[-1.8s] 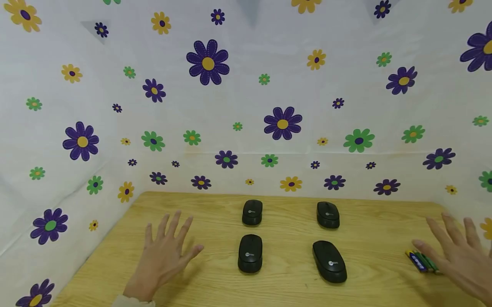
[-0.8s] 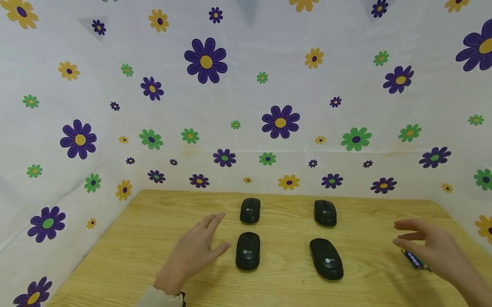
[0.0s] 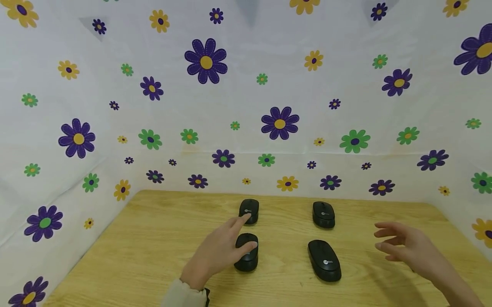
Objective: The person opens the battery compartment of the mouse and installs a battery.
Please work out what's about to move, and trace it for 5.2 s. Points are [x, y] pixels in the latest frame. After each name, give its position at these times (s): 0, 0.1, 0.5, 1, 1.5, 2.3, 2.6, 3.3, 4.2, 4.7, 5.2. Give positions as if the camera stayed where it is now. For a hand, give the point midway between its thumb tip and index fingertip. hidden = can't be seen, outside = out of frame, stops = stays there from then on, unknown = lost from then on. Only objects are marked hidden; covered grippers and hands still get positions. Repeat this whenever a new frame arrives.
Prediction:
left hand: [254, 226] [257, 227] [271, 226] [283, 231] [288, 232] [301, 240] [303, 238] [308, 241] [316, 249] [315, 248] [312, 246]
right hand: [372, 232] [370, 232] [360, 233] [353, 236] [349, 239] [341, 242] [338, 241] [332, 245] [330, 249] [329, 247] [326, 246]

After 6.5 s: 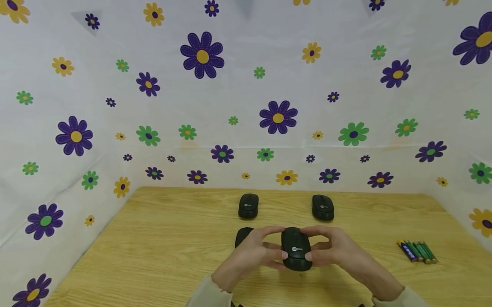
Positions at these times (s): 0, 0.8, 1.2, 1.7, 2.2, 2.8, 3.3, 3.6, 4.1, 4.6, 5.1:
black wireless mouse: [296, 249] [285, 252] [284, 252] [285, 251] [285, 251] [286, 248] [284, 243] [284, 244] [284, 248] [284, 251] [287, 253]
left hand: [287, 238] [275, 241] [274, 241] [274, 240] [276, 240] [275, 240] [277, 241] [278, 244] [277, 234] [279, 237] [281, 239]
right hand: [302, 240] [292, 242] [291, 242] [292, 241] [289, 239] [291, 237] [290, 240] [291, 240] [291, 233] stops

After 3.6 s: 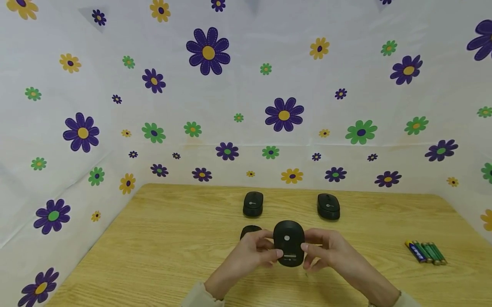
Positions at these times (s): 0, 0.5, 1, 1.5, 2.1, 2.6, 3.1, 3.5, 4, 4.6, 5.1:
black wireless mouse: [289, 243] [289, 247] [290, 250] [292, 252] [293, 253] [293, 254] [292, 252] [294, 255] [295, 255] [293, 254] [290, 251]
black battery cover: [291, 227] [291, 225] [292, 229] [294, 230] [295, 231] [295, 231] [296, 226] [300, 217] [310, 213] [322, 216] [336, 221]
left hand: [284, 243] [283, 233] [284, 236] [287, 238] [288, 239] [289, 240] [287, 238] [288, 241] [289, 241] [287, 240] [284, 237]
right hand: [296, 239] [297, 232] [295, 230] [295, 231] [294, 233] [294, 234] [294, 227] [300, 218] [310, 211] [324, 214] [337, 219]

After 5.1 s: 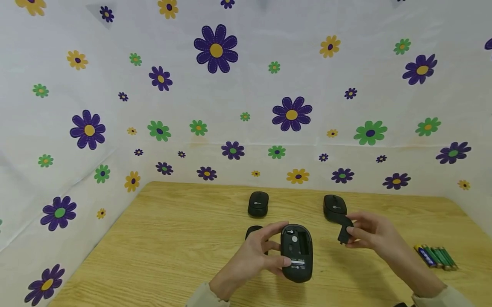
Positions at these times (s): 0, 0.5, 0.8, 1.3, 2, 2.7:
black battery cover: [344, 223] [348, 230] [350, 233] [351, 246] [352, 251] [352, 251]
right hand: [345, 221] [351, 228] [353, 231] [352, 240] [355, 241] [380, 233]

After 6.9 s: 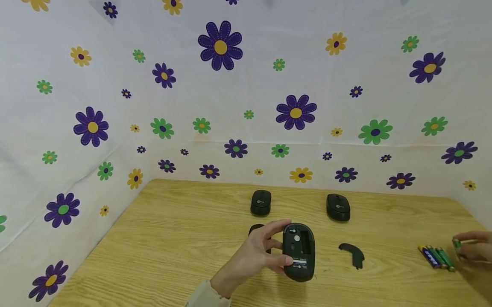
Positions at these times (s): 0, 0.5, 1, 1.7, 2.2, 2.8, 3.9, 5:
green AA battery: hidden hidden [431, 233] [399, 230] [380, 228] [358, 229] [327, 228] [310, 237]

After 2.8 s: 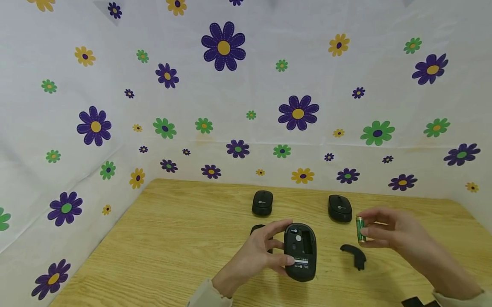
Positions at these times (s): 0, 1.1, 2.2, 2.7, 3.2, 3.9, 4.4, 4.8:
black wireless mouse: [301, 252] [301, 252] [301, 254] [302, 255] [301, 253] [303, 251] [308, 250] [312, 251]
green AA battery: [361, 229] [329, 228] [312, 238] [310, 244] [308, 243] [310, 242] [315, 242] [318, 243]
left hand: [294, 238] [294, 237] [294, 238] [295, 239] [295, 237] [298, 236] [303, 235] [306, 236]
right hand: [356, 222] [326, 218] [315, 227] [312, 229] [299, 228] [299, 227] [305, 229] [308, 231]

